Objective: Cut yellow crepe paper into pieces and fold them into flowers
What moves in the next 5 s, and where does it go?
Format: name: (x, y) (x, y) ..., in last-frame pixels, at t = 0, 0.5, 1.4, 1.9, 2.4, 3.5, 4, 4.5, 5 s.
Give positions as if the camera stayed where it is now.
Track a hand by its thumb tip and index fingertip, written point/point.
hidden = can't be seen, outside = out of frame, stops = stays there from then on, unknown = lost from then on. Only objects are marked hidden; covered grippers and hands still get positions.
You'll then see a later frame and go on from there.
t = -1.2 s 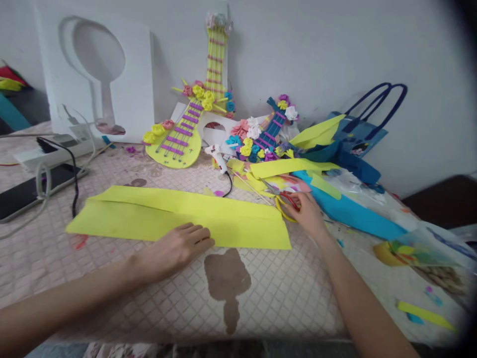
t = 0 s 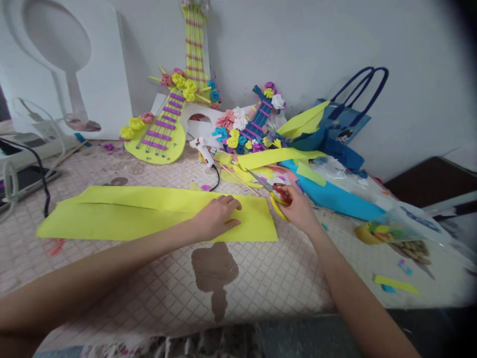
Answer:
scissors with red and yellow handles: (275, 194) (314, 237) (308, 251) stops
left hand: (238, 222)/(239, 214) (241, 223)/(236, 219) (260, 233)/(278, 238) (260, 245)/(280, 237) (261, 250)/(283, 243) (257, 246)/(280, 242) stops
right hand: (273, 201)/(277, 193) (308, 251)/(306, 227) (309, 262)/(304, 245) (311, 263)/(305, 244) (312, 261)/(307, 243) (312, 260)/(309, 246) (313, 261)/(310, 246) (309, 259)/(306, 245) (313, 261)/(308, 247)

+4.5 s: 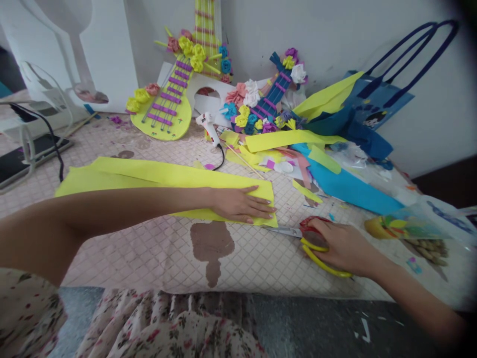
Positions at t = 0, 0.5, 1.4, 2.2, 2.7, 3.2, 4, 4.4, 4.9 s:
scissors with red and yellow handles: (304, 236) (307, 238) (304, 237) (298, 237) (292, 234) (294, 236) (288, 236) (282, 233) (282, 234)
left hand: (254, 224)/(277, 224) (254, 224)/(277, 223) (253, 221)/(276, 218) (246, 219)/(268, 217) (246, 219)/(268, 217) unknown
right hand: (307, 244)/(306, 231) (311, 247)/(308, 232) (309, 246)/(306, 232) (302, 245)/(303, 233) (295, 242)/(296, 229) (297, 244)/(298, 231) (293, 244)/(293, 232) (285, 241)/(286, 228) (284, 243)/(286, 229)

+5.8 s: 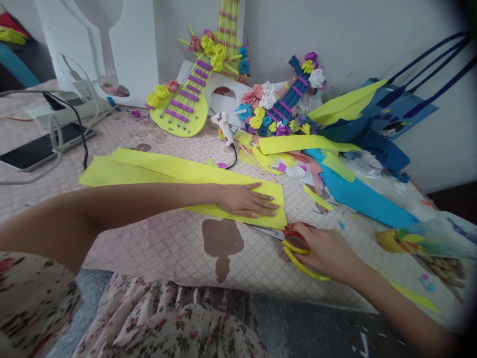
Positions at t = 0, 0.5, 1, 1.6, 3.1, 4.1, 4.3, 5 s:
scissors with red and yellow handles: (286, 238) (281, 235) (280, 237) (273, 233) (266, 231) (258, 228) stops
left hand: (257, 219)/(279, 219) (258, 218)/(278, 219) (257, 219)/(278, 220) (257, 219)/(278, 221) (258, 218)/(277, 219) (257, 217)/(280, 212) (257, 214)/(281, 210) (218, 202)/(239, 202)
right hand: (289, 247)/(292, 235) (284, 243)/(288, 233) (284, 245)/(287, 234) (276, 242)/(281, 231) (268, 238)/(274, 228) (260, 236)/(267, 226) (261, 237)/(268, 227) (257, 239)/(264, 226)

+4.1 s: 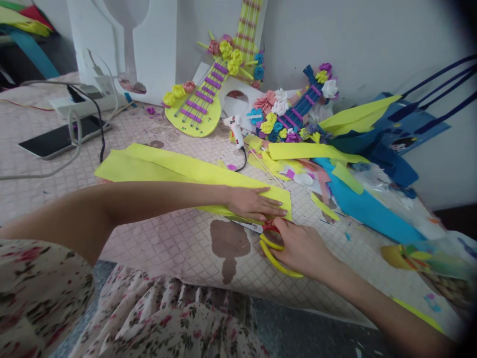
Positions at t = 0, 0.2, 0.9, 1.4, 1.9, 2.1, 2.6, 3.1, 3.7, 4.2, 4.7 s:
long yellow crepe paper sheet: (194, 180) (194, 180) (190, 186) (188, 186) (186, 187) (187, 188) (187, 188) (187, 188) (186, 188) (185, 188) (198, 190)
scissors with red and yellow handles: (265, 233) (265, 233) (263, 233) (262, 233) (257, 230) (254, 229) (254, 229) (247, 227) (243, 225) (254, 235) (285, 190)
left hand: (266, 222)/(289, 218) (266, 219)/(290, 217) (228, 204)/(249, 206) (227, 205)/(248, 207) (228, 205)/(248, 207) (227, 205)/(248, 207) (228, 205)/(247, 208) (227, 205)/(248, 207) (228, 205)/(248, 208) (227, 203)/(249, 204) (215, 172)/(219, 168)
right hand: (267, 241)/(274, 231) (268, 241)/(275, 233) (264, 243)/(271, 231) (264, 243)/(270, 233) (259, 240)/(264, 228) (256, 239)/(261, 227) (255, 238)/(262, 227) (249, 237)/(256, 226) (243, 236)/(253, 224) (256, 247)/(259, 232) (282, 195)/(286, 185)

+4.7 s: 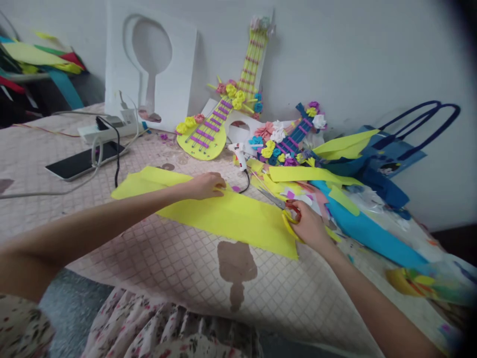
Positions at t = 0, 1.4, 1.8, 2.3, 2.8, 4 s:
long yellow crepe paper sheet: (207, 211) (222, 216) (222, 216) (222, 216) (222, 216) (228, 215)
scissors with red and yellow handles: (288, 211) (287, 211) (285, 211) (285, 211) (285, 211) (291, 253)
black glue gun cord: (243, 191) (197, 180) (199, 170) (201, 172) (207, 177) (200, 173)
left hand: (222, 193)/(225, 189) (236, 197)/(236, 199) (237, 192)/(237, 192) (233, 183)/(232, 185) (218, 161)/(223, 160) (240, 218)/(234, 214)
right hand: (285, 216)/(288, 206) (287, 215)/(289, 208) (286, 215)/(285, 207) (287, 214)/(286, 208) (286, 214)/(286, 209) (292, 263)/(290, 246)

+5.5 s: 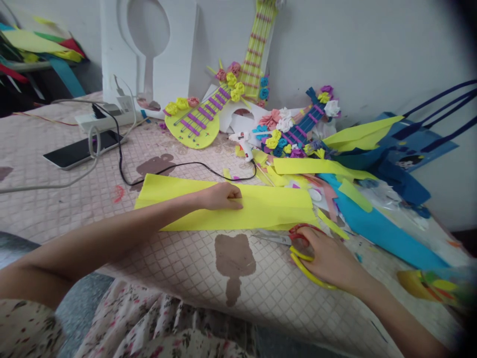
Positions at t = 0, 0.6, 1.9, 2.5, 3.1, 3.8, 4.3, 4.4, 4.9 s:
scissors with red and yellow handles: (294, 245) (282, 238) (279, 239) (278, 239) (281, 242) (273, 240) (276, 241) (275, 241) (267, 239)
left hand: (242, 207)/(236, 205) (239, 224)/(258, 224) (235, 234)/(257, 231) (234, 228)/(255, 229) (235, 229)/(257, 228) (235, 228)/(256, 228) (231, 221)/(252, 219) (227, 219)/(248, 217) (224, 221)/(246, 219)
right hand: (293, 254)/(296, 240) (282, 248)/(284, 234) (279, 246)/(282, 234) (278, 247)/(281, 235) (281, 249)/(283, 236) (273, 249)/(279, 237) (276, 249)/(278, 236) (276, 249)/(277, 235) (266, 249)/(270, 234)

